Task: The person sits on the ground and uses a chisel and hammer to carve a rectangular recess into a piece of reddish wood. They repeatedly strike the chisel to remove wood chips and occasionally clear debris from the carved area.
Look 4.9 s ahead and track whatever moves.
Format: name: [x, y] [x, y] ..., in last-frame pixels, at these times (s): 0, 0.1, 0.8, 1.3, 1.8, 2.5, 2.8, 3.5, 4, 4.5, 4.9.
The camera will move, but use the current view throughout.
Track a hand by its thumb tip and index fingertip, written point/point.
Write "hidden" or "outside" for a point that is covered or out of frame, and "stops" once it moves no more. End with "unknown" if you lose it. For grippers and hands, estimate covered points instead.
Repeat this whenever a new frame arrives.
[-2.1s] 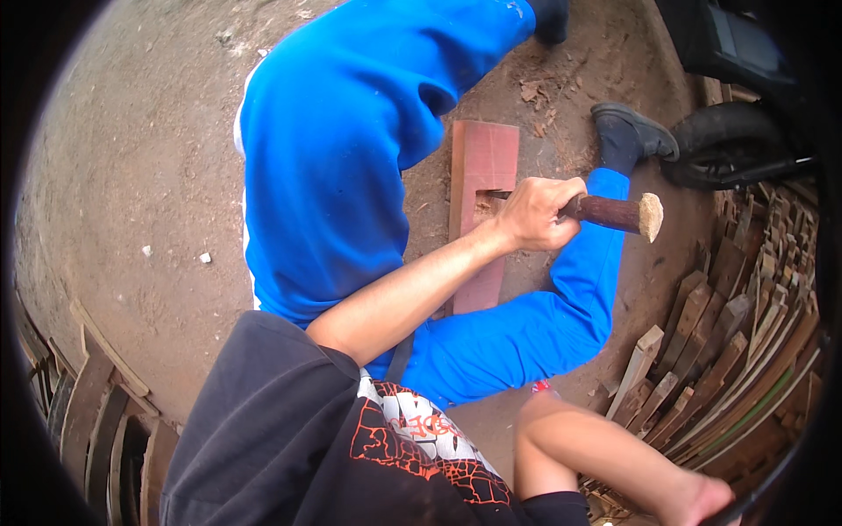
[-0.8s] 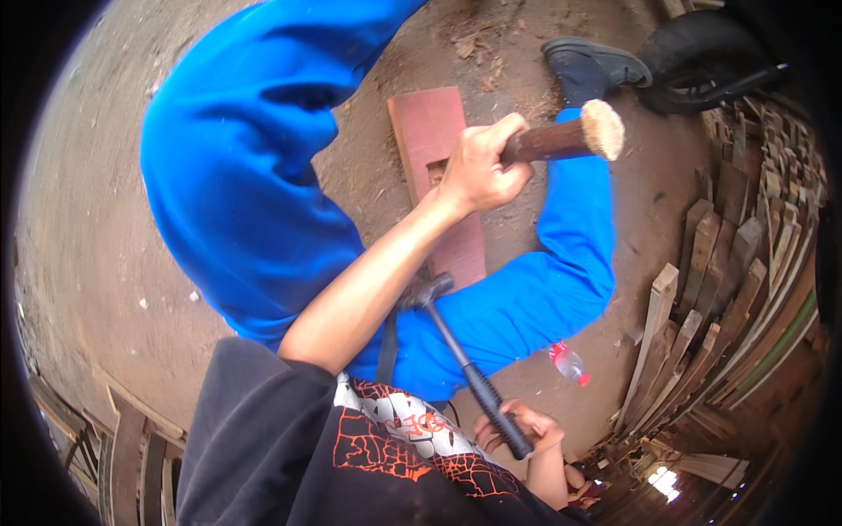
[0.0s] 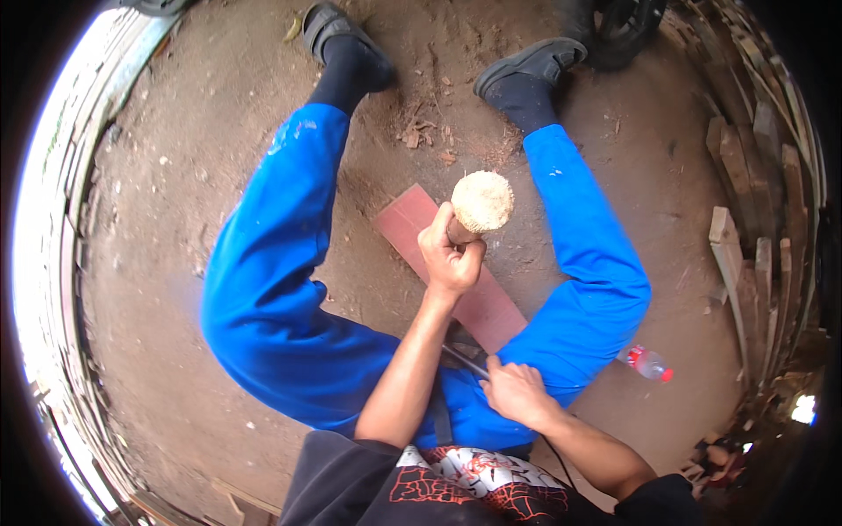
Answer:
wooden-handled chisel: [462, 230] [454, 232] [449, 208] [353, 196] [439, 232] [495, 251] [476, 227] [487, 203] [475, 201] [467, 188] [465, 182]
ball-peen hammer with black grip: [476, 368] [480, 379] [788, 243] [651, 302] [636, 325] [649, 340] [789, 388] [646, 211] [672, 136] hidden hidden
left hand: [467, 236]/[470, 216] [463, 235]/[465, 208] [461, 209]/[454, 198] [376, 192]/[373, 188] [454, 234]/[454, 223] [503, 250]/[492, 244] [485, 227]/[472, 223] [491, 209]/[481, 196] [484, 205]/[473, 193] [474, 193]/[460, 180] [474, 193]/[463, 182]
right hand: [487, 382]/[496, 372] [486, 390]/[498, 388] unknown

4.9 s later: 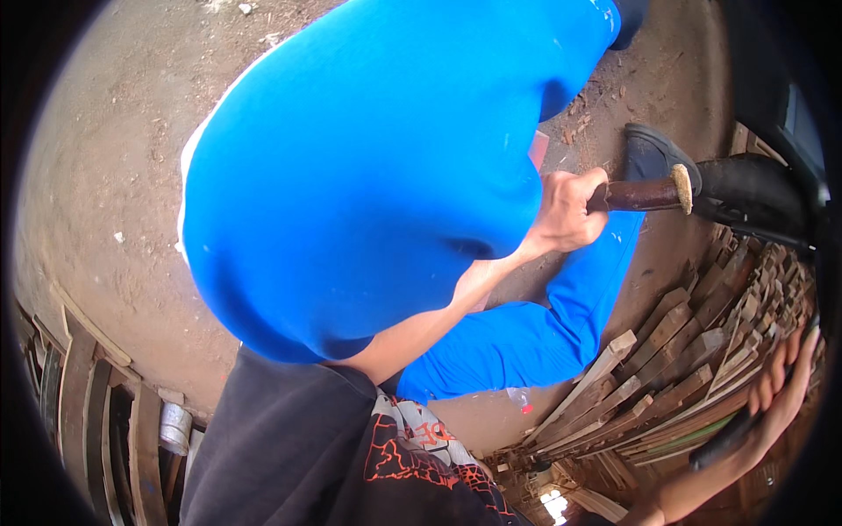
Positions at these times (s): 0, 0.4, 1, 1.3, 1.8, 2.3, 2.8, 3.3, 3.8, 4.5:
wooden-handled chisel: [600, 199] [597, 196] [588, 184] [585, 177] [550, 166] [585, 151] [583, 219] [553, 145] [537, 118] [565, 160]
ball-peen hammer with black grip: [787, 375] [794, 338] [715, 296] [571, 340] [507, 327] [508, 327] [513, 324] [510, 324] [508, 324] [530, 329]
left hand: [598, 214]/[598, 195] [596, 209]/[595, 190] [588, 204]/[593, 185] [580, 204]/[577, 195] [561, 175]/[558, 177] [582, 165]/[588, 158] [577, 227]/[583, 219] [553, 161]/[555, 154] [545, 133]/[546, 129] [571, 182]/[574, 177]
right hand: [811, 335]/[788, 354] [816, 291]/[797, 312] [725, 286]/[704, 322] [578, 332]/[554, 352] [519, 317]/[495, 329] [519, 313]/[498, 327] [520, 311]/[501, 326] [518, 309]/[499, 324] [517, 309]/[498, 323] [540, 317]/[517, 332]

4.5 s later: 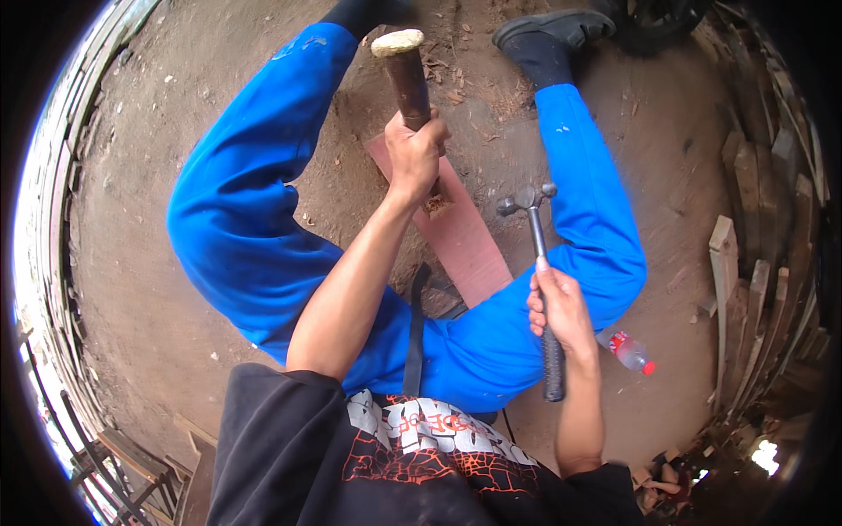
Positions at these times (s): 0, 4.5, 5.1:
wooden-handled chisel: [417, 121] [414, 130] [375, 176]
ball-peen hammer with black grip: [545, 279] [653, 96] [536, 305]
left hand: [443, 129]/[440, 124] [439, 137]/[435, 141] [405, 174]/[391, 171]
right hand: [543, 260]/[536, 291] [606, 45]/[636, 102] [535, 287]/[526, 315]

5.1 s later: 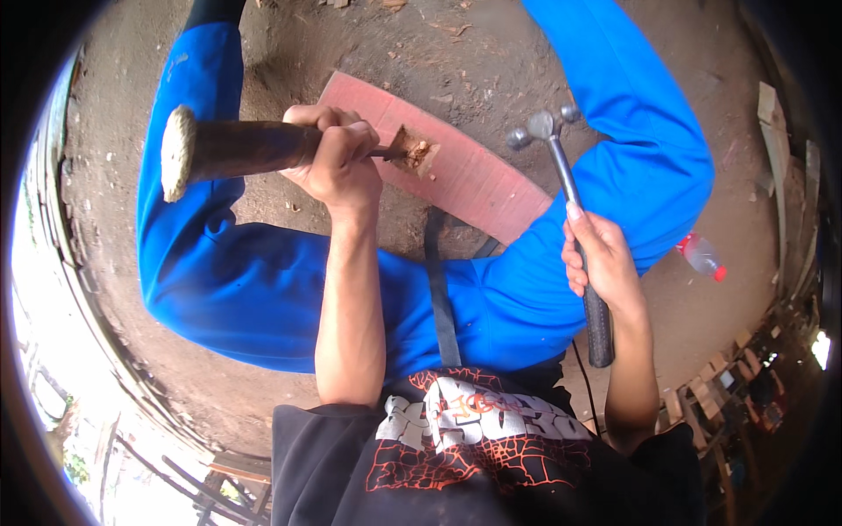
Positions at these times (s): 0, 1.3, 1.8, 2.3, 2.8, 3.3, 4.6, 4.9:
wooden-handled chisel: [311, 146] [355, 79] [359, 71] [320, 116] [358, 105] [376, 87] [481, 242] [528, 189]
ball-peen hammer with black grip: [580, 226] hidden hidden hidden hidden hidden [565, 250] [600, 249]
left hand: [348, 123]/[327, 130] [390, 77]/[384, 84] [383, 67]/[381, 80] [338, 97]/[342, 101] [379, 93]/[377, 98] [391, 88]/[390, 76] [514, 219]/[494, 215] [545, 193]/[524, 179]

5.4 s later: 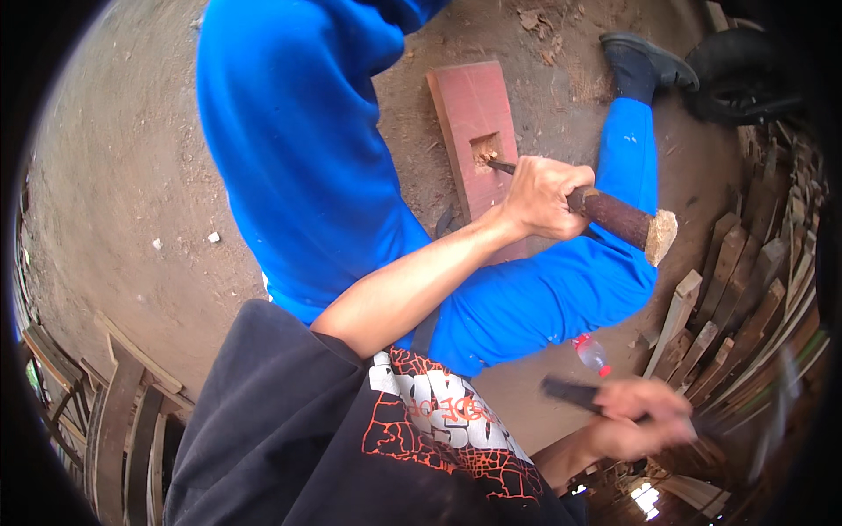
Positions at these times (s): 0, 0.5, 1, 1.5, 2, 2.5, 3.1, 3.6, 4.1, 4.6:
wooden-handled chisel: [579, 201] [583, 194] [531, 260] [529, 274] [546, 265] [555, 250] [563, 234] [564, 220] [556, 220] [505, 244]
ball-peen hammer with black grip: [664, 418] [634, 385] [680, 470] [605, 341] [615, 326] [664, 325] [729, 466] [620, 377] [582, 378] [541, 343]
left hand: [590, 205]/[574, 197] [585, 193]/[575, 185] [530, 272]/[538, 258] [522, 287]/[535, 273] [540, 275]/[563, 267] [577, 264]/[555, 246] [554, 249]/[568, 231] [557, 237]/[573, 219] [549, 241]/[557, 228] [501, 263]/[507, 251]
right hand: [684, 425]/[651, 401] [668, 384]/[635, 382] [697, 493]/[679, 462] [572, 351]/[579, 349] [558, 353]/[581, 334] [668, 359]/[622, 338] unknown

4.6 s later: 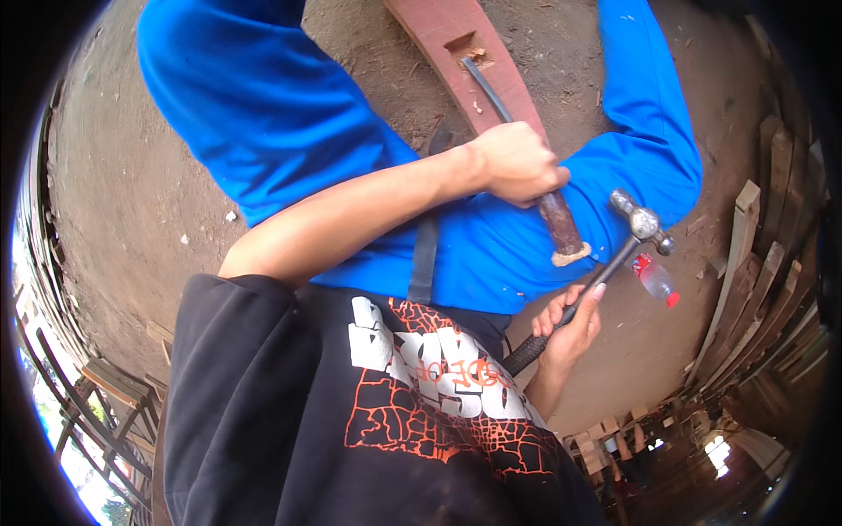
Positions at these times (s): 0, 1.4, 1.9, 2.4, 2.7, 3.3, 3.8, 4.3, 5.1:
wooden-handled chisel: [534, 171] [517, 218] [521, 212] [523, 209] [527, 214] [537, 183] [559, 112] [562, 68] [581, 84]
ball-peen hammer with black grip: [596, 285] [573, 232] [577, 227] [579, 227] [587, 229] [601, 202] [675, 230] hidden [790, 316]
small wood chip: hidden [463, 57] [448, 1] stops
left hand: [534, 194]/[538, 179] [460, 63]/[446, 62] [455, 76]/[454, 63] [462, 81]/[458, 64] [464, 99]/[460, 82] [554, 187]/[525, 171] [578, 96]/[546, 99] [581, 57]/[556, 71] [589, 81]/[577, 72]
right hand: [605, 292]/[571, 302] [559, 269]/[546, 256] [568, 264]/[550, 254] [572, 262]/[554, 250] [582, 268]/[558, 247] [653, 277]/[567, 233] [698, 231]/[652, 239] unknown

